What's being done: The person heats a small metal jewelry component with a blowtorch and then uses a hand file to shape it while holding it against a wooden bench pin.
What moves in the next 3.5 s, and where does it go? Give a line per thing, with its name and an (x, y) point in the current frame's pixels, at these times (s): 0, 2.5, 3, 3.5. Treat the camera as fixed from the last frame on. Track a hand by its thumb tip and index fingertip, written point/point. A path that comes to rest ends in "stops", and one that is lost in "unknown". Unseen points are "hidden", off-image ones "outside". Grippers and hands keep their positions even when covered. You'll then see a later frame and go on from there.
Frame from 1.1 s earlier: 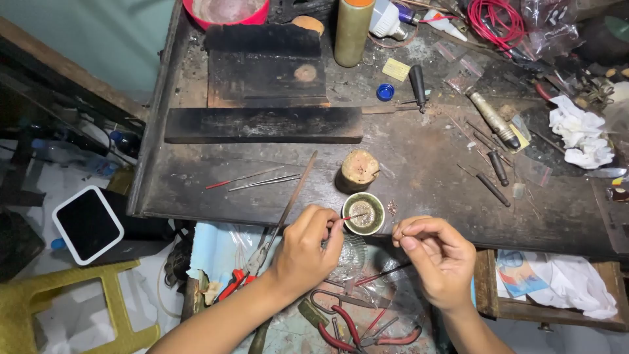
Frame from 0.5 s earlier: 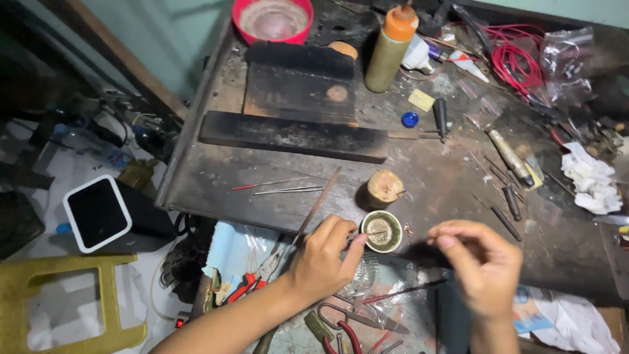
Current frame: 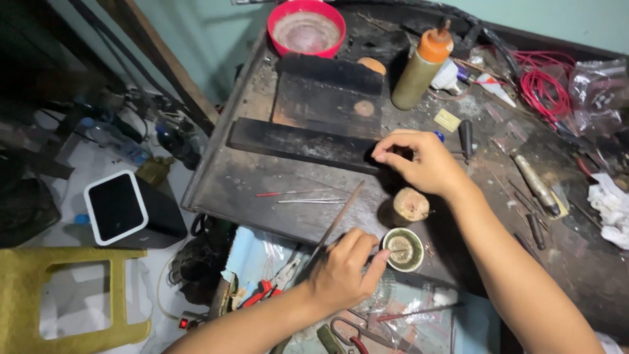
small green ceramic cup: (402, 250) (501, 200) (508, 200) (508, 200)
short red-handled brush: (392, 251) (487, 196) (498, 196) (498, 196)
light blue tool drawer: (359, 310) (359, 310) (354, 296) (352, 282)
right hand: (379, 155)/(375, 158) (486, 215)/(528, 197) (375, 279)/(378, 266) (338, 309)/(340, 297)

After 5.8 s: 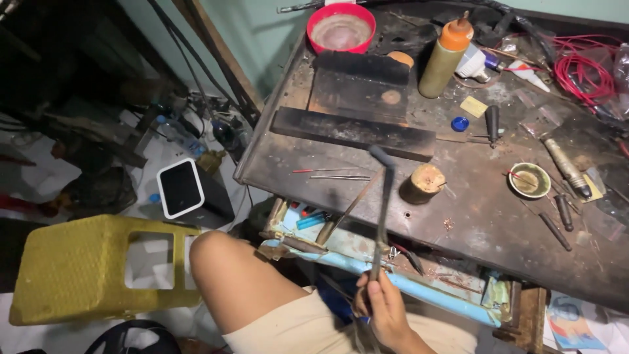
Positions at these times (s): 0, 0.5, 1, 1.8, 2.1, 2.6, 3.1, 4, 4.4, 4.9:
metal blowtorch with hose: (380, 236) (415, 248) (412, 248) (400, 234) (394, 234) (386, 229) (384, 227) (349, 204) (347, 200) (348, 198)
blue lighter: (311, 221) (311, 221) (311, 221) (307, 220) (358, 196) (389, 178) (366, 185) (299, 220) stops
right hand: (373, 284)/(359, 286) (389, 292)/(373, 292) (390, 295)/(378, 277) (379, 287)/(409, 249) (371, 279)/(404, 238) (363, 278)/(397, 236) (361, 270)/(397, 227) (339, 269)/(370, 212) (428, 264)/(427, 245) (423, 259)/(416, 250)

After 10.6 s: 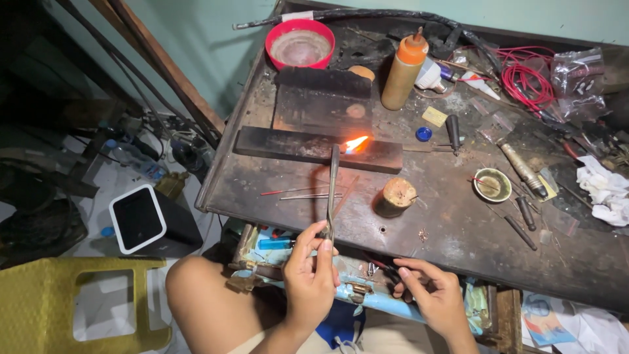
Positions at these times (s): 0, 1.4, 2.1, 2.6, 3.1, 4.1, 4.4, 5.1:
light blue tool drawer: (361, 277) (361, 277) (361, 277) (361, 277) (361, 277) (359, 276) (357, 295) (365, 290)
metal blowtorch with hose: (329, 217) (333, 215) (336, 214) (279, 200) (61, 110) (192, 144) hidden hidden
left hand: (325, 244)/(326, 224) (330, 237)/(329, 218) (332, 234)/(332, 215) (277, 230)/(272, 210) (68, 137)/(23, 103) (209, 139)/(211, 143) (194, 178)/(186, 175) (308, 193)/(311, 196)
right hand: (402, 272)/(393, 266) (403, 272)/(394, 266) (403, 273)/(394, 266) (399, 275)/(392, 269) (389, 287)/(390, 284) (356, 306)/(372, 292) (352, 340)/(371, 326) (352, 342)/(349, 327)

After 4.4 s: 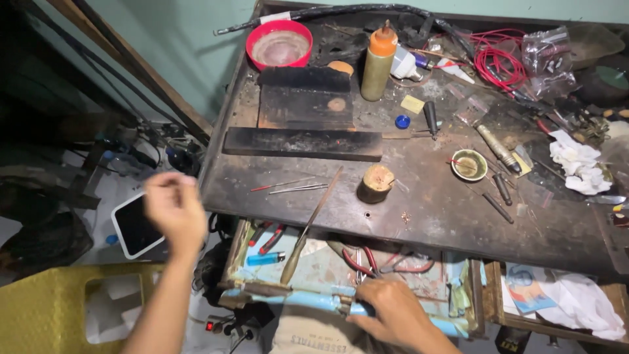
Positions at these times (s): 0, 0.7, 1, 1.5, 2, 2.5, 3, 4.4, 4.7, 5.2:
tiny metal jewelry piece: hidden hidden hidden hidden hidden (333, 143) hidden (372, 217) (380, 225) (386, 231)
steel tweezers: (299, 188) (308, 185) (312, 182) (313, 154) (318, 152) (323, 155) (304, 86) (336, 208) (354, 229) (307, 185)
left hand: (187, 178)/(179, 176) (296, 186)/(299, 188) (297, 182)/(301, 185) (305, 159)/(310, 156) (313, 160)/(315, 155) (321, 162)/(322, 157) (297, 94)/(302, 97) (345, 204)/(348, 212) (355, 228)/(356, 234) (304, 187)/(308, 183)
right hand: (345, 319)/(363, 305) (342, 318)/(340, 305) (345, 303)/(342, 289) (350, 299)/(342, 286) (348, 299)/(342, 284) (348, 301)/(341, 285) (346, 293)/(340, 286) (381, 226)/(384, 215) (384, 233)/(386, 225) (399, 238)/(396, 236)

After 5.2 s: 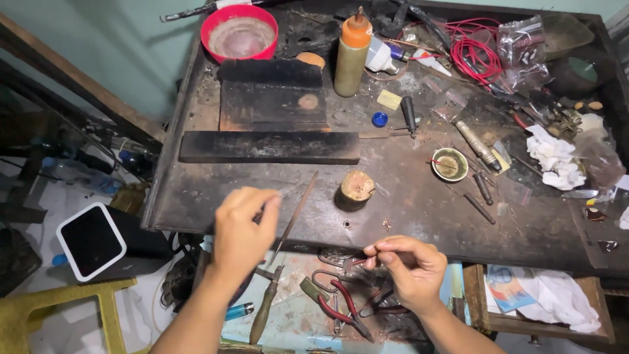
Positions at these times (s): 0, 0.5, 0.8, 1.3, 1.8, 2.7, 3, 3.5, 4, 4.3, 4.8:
tiny metal jewelry piece: (370, 252) (365, 257) (390, 234) (413, 219) (414, 205) (410, 234) (409, 239) (407, 242) (406, 244) (403, 243) (392, 247)
steel tweezers: (278, 197) (251, 201) stops
round file with red handle: hidden hidden hidden hidden hidden hidden (342, 251) (355, 260) (355, 261) (352, 261) (332, 265)
left hand: (275, 199)/(280, 194) (323, 234)/(323, 233) (345, 256)/(345, 250) (367, 284)/(367, 279) (370, 289)/(368, 287) (359, 284)/(355, 281) (307, 246)/(314, 244) (301, 289)/(303, 275) (302, 288)/(304, 275) (305, 285)/(305, 274) (306, 283)/(295, 278)
right hand: (383, 253)/(379, 250) (379, 260)/(376, 257) (393, 240)/(396, 240) (414, 219)/(425, 226) (421, 206)/(426, 203) (424, 234)/(436, 229) (424, 239)/(436, 233) (416, 242)/(433, 234) (415, 243)/(433, 235) (412, 240)/(433, 234) (399, 247)/(417, 236)

